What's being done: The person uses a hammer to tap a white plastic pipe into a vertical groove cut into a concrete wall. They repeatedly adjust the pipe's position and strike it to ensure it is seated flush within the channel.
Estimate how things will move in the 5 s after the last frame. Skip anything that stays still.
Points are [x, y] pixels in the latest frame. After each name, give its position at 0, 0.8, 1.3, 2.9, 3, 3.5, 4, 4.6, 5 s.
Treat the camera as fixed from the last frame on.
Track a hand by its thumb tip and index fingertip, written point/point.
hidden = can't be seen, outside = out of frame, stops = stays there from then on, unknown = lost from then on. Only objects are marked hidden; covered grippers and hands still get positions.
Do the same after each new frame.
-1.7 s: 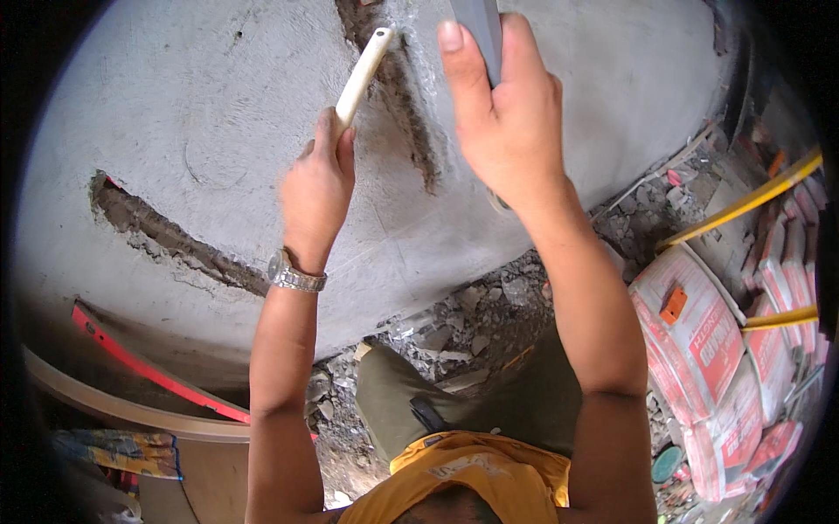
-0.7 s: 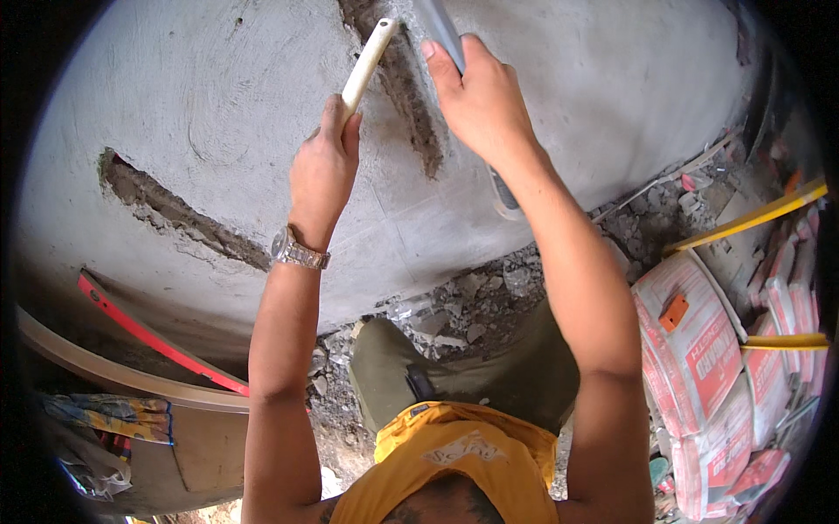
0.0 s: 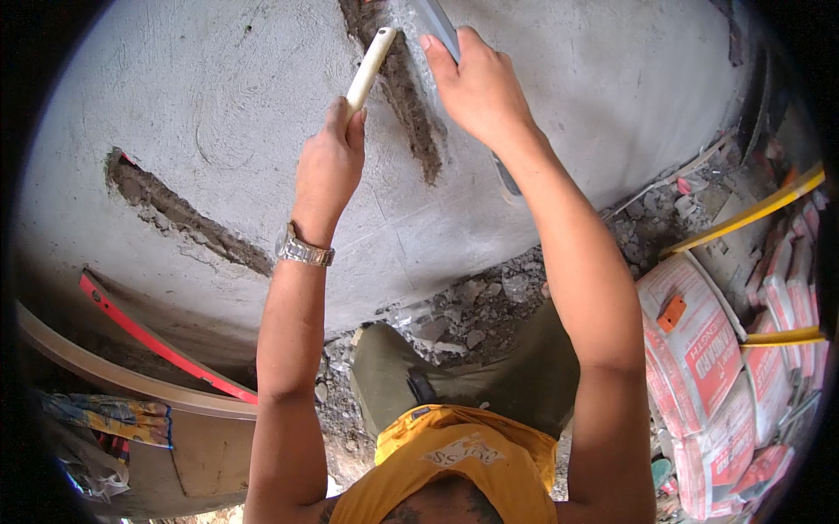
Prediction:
white plastic pipe: [366, 76] [357, 59] [353, 67] [371, 60] [366, 61] [370, 60] [354, 51] [362, 58] [366, 51]
claw hammer with gray handle: [465, 72] [497, 103] [463, 84] [462, 52] [477, 56] [461, 59] [494, 92] [477, 76] [480, 47]
left hand: [362, 117]/[342, 104] [351, 103]/[334, 86] [350, 111]/[332, 91] [368, 98]/[350, 85] [365, 102]/[347, 89] [366, 93]/[349, 86] [349, 86]/[332, 76] [357, 99]/[338, 83] [367, 101]/[350, 84]
right hand: [429, 46]/[444, 62] [465, 75]/[481, 104] [426, 53]/[447, 77] [433, 34]/[453, 50] [428, 25]/[447, 46] [425, 26]/[444, 42] [457, 62]/[473, 86] [437, 43]/[456, 63] [443, 15]/[469, 48]

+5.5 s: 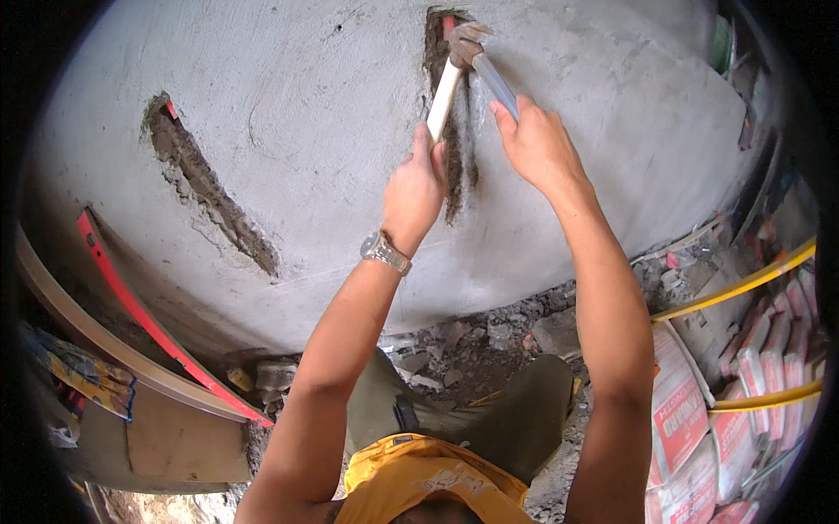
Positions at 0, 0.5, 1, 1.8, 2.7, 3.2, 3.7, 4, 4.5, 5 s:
white plastic pipe: [443, 102] [440, 101] [433, 83] [440, 91] [438, 86] [432, 88] [429, 83] [424, 75] stops
claw hammer with gray handle: [516, 118] [513, 117] [538, 129] [519, 101] [512, 94] [507, 85] [526, 106] [547, 159] [536, 100] [510, 119]
left hand: [440, 153]/[419, 129] [436, 146]/[419, 129] [425, 125]/[412, 105] [434, 135]/[419, 111] [427, 130]/[417, 110] [423, 129]/[411, 108] [421, 110]/[413, 88] [408, 111]/[401, 84] [399, 118]/[394, 85] [407, 116]/[403, 85]
right hand: [493, 102]/[516, 118] [489, 92]/[508, 109] [510, 103]/[528, 128] [488, 72]/[512, 89] [483, 67]/[507, 85] [477, 62]/[498, 82] [488, 84]/[511, 111] [524, 128]/[531, 158] [509, 67]/[513, 98] [479, 85]/[489, 112]

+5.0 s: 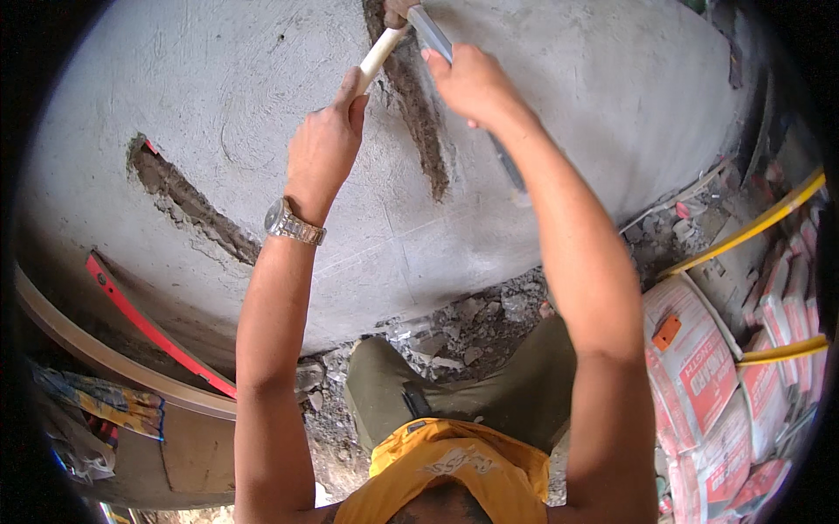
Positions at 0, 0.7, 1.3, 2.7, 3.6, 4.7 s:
white plastic pipe: [375, 58] [367, 60] [368, 62] [428, 266] [443, 338] [457, 317]
claw hammer with gray handle: [465, 81] [475, 75] [465, 67] [527, 250] [482, 323] [421, 347]
left hand: [363, 101]/[355, 72] [359, 100]/[350, 74] [363, 99]/[355, 75] [412, 294]/[405, 291] [435, 345]/[437, 345] [434, 313]/[441, 302]
right hand: [424, 55]/[445, 79] [431, 40]/[455, 64] [420, 44]/[449, 66] [514, 235]/[514, 247] [472, 317]/[474, 323] [474, 322]/[474, 305]

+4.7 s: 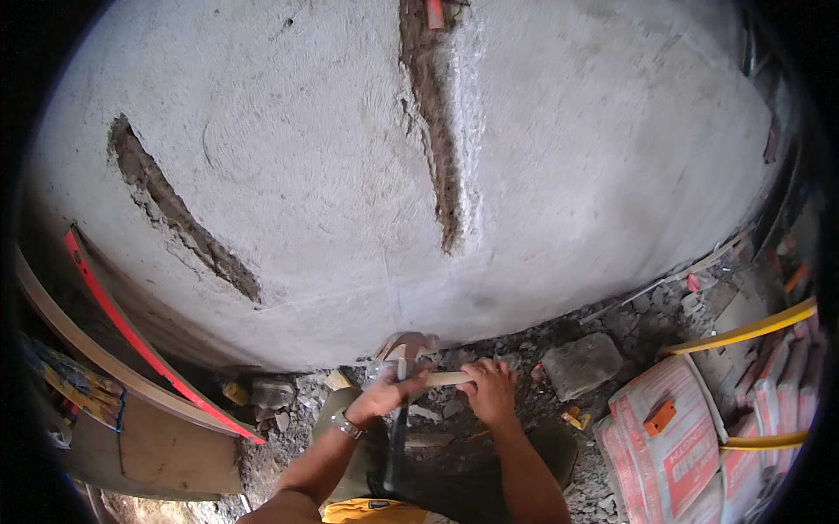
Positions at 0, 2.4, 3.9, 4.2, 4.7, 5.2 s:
white plastic pipe: [446, 379] [447, 83] [436, 107] [430, 100] [448, 160] [483, 263]
claw hammer with gray handle: [400, 406] hidden hidden hidden hidden [156, 78]
right hand: [462, 385]/[467, 368] [450, 137]/[471, 100] [440, 197]/[451, 158] [442, 191]/[455, 151] [468, 245]/[470, 212] [475, 328]/[472, 313]

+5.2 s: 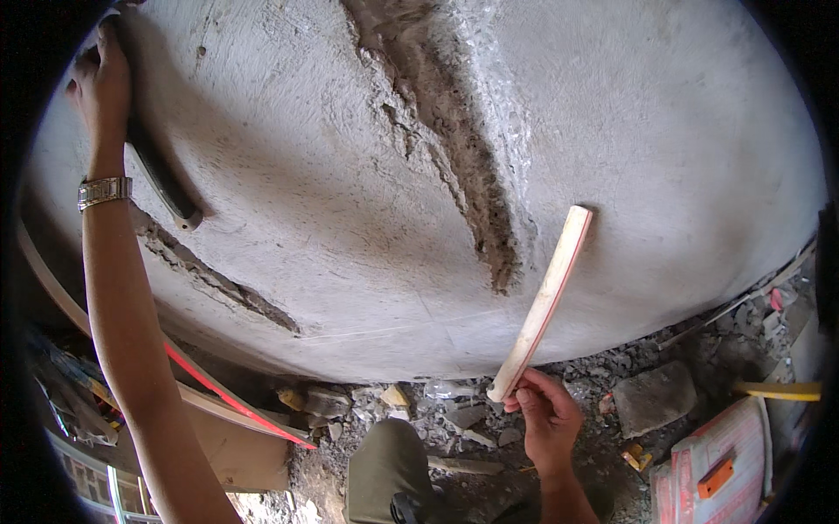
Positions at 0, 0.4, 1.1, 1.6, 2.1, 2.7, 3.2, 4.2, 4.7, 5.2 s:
white plastic pipe: [544, 307] [534, 300] [535, 299] [555, 342] [498, 430] [498, 433] [457, 375] [404, 44] [438, 35] [416, 27]
claw hammer with gray handle: [136, 134] [135, 120] [148, 120] [160, 151] [456, 438] [467, 427] [478, 416] [566, 388] [577, 383] [562, 395]
right hand: [525, 390]/[524, 369] [507, 387]/[509, 363] [509, 380]/[509, 357] [547, 417]/[557, 387] [539, 417]/[528, 403] [544, 401]/[550, 383] [496, 425]/[465, 422] [547, 393]/[559, 373] [565, 386]/[568, 379] [550, 390]/[553, 383]

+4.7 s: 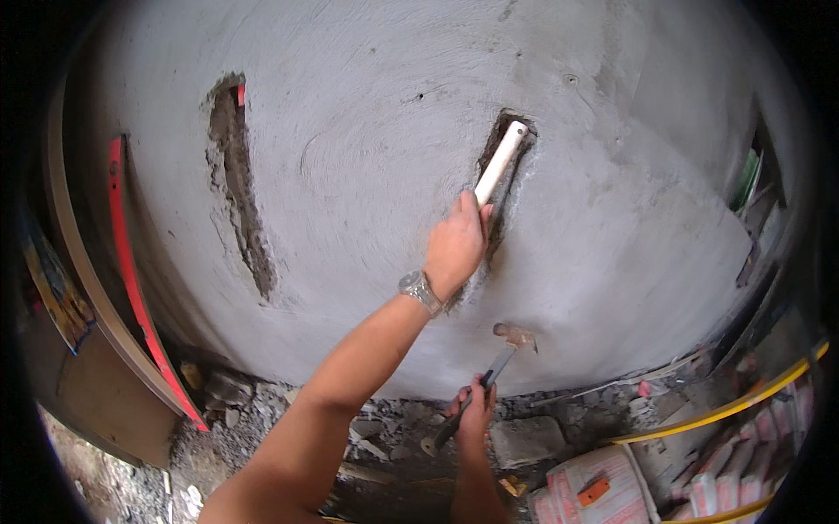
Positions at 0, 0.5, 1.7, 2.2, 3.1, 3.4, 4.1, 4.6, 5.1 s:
white plastic pipe: [497, 166] [493, 160] [487, 155] [488, 152] [494, 159] [492, 160] [486, 175] [489, 199] [506, 172]
claw hammer with gray handle: [485, 381] [476, 385] [537, 310] [520, 225] [496, 388] [502, 385] stops
left hand: [490, 208]/[470, 209] [478, 197]/[459, 195] [453, 190]/[452, 166] [459, 188]/[456, 166] [483, 201]/[465, 191] [483, 200]/[459, 192] [491, 201]/[465, 202] [486, 248]/[468, 245] [507, 212]/[488, 216]
right hand: [477, 381]/[478, 380] [469, 380]/[469, 378] [507, 307]/[502, 307] [509, 211]/[495, 235] [483, 381]/[476, 397] [492, 377]/[487, 392] [498, 372]/[497, 386] stops

